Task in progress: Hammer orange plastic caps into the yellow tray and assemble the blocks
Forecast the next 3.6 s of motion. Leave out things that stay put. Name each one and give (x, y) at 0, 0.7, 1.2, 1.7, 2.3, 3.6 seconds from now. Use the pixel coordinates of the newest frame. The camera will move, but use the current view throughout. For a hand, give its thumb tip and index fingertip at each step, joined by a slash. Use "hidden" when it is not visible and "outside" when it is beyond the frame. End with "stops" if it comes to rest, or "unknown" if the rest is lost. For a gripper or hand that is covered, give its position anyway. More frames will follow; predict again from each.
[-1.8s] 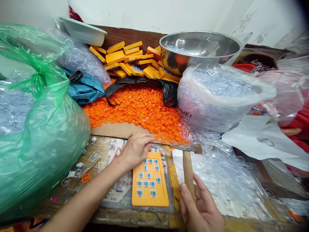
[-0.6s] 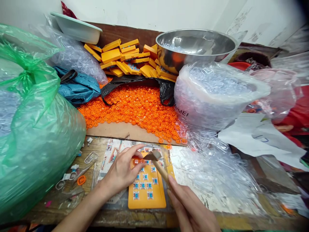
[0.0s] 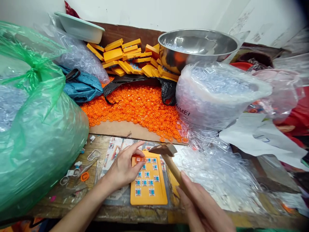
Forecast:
wooden-handled hammer: (175, 171) (160, 130) (171, 152) (169, 173) (166, 133) (176, 175)
left hand: (142, 161)/(144, 143) (142, 154)/(147, 148) (148, 162)/(154, 148) (146, 161)/(149, 144) (148, 160)/(151, 146) (152, 159)/(152, 141)
right hand: (181, 196)/(176, 175) (161, 142)/(162, 126) (175, 168)/(174, 151) (185, 205)/(177, 182) (169, 146)/(169, 132) (188, 203)/(184, 179)

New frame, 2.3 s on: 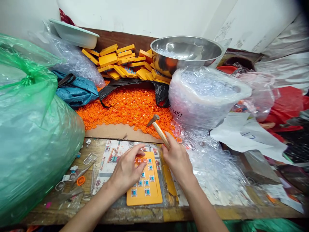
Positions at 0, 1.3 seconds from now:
wooden-handled hammer: (161, 133) (171, 174)
right hand: (164, 146)/(164, 133) (182, 200)/(178, 177)

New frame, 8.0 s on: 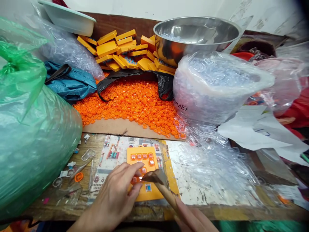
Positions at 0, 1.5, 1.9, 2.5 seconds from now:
left hand: (136, 180)/(145, 166) (148, 179)/(153, 175) (146, 178)/(151, 166) (129, 123)/(132, 120)

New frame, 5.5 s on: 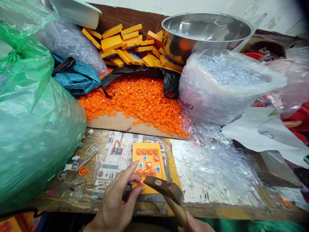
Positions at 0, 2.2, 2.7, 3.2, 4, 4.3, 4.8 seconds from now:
wooden-handled hammer: hidden hidden hidden (171, 182) (189, 179) stops
yellow tray with blue switches: (149, 168) (149, 168) (149, 168) (149, 168) (149, 168) (149, 168) (149, 176)
orange plastic cap: (139, 152) (139, 152) (139, 152) (139, 152) (139, 152) (139, 152) (138, 160)
clear plastic cover: hidden hidden hidden hidden (157, 177) (160, 169) (162, 176)
left hand: (136, 183)/(136, 162) (139, 163)/(144, 166) (139, 161)/(146, 167) (137, 163)/(146, 165) (154, 174)/(144, 152) (139, 168)/(132, 150) (160, 185)/(143, 157)

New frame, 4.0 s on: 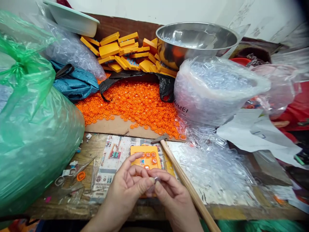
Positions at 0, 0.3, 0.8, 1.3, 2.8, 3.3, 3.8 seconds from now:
yellow tray with blue switches: (146, 168) (147, 171) (147, 178) (146, 176) (145, 180) (153, 195) (155, 196)
orange plastic cap: (137, 155) (137, 155) (136, 163) (136, 166) (130, 163) (138, 170) (144, 172)
orange plastic cap: hidden hidden hidden hidden (135, 202) (141, 217) (143, 219)
clear plastic cover: (154, 180) (158, 171) (159, 178) (159, 180) (157, 182) (165, 197) hidden
clear plastic cover: hidden hidden hidden hidden hidden (191, 140) (153, 186)
left hand: (151, 176)/(141, 155) (137, 171)/(131, 153) (157, 188)/(141, 160) (157, 190)/(140, 162) (153, 179)/(144, 161) (145, 176)/(146, 163) (141, 170)/(148, 162)
right hand: (158, 184)/(154, 178) (164, 167)/(166, 161) (164, 175)/(162, 170) (160, 181)/(162, 174) (198, 152)/(191, 148) (196, 144)/(190, 139) (161, 189)/(157, 185)

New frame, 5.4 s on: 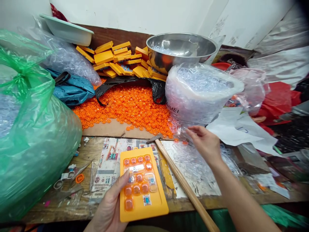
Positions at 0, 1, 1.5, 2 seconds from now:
orange plastic cap: (128, 204) (129, 206) (132, 204) (136, 203)
left hand: (128, 171)/(136, 160) (133, 177)/(140, 165) (135, 180)/(140, 163) (151, 214)/(148, 171)

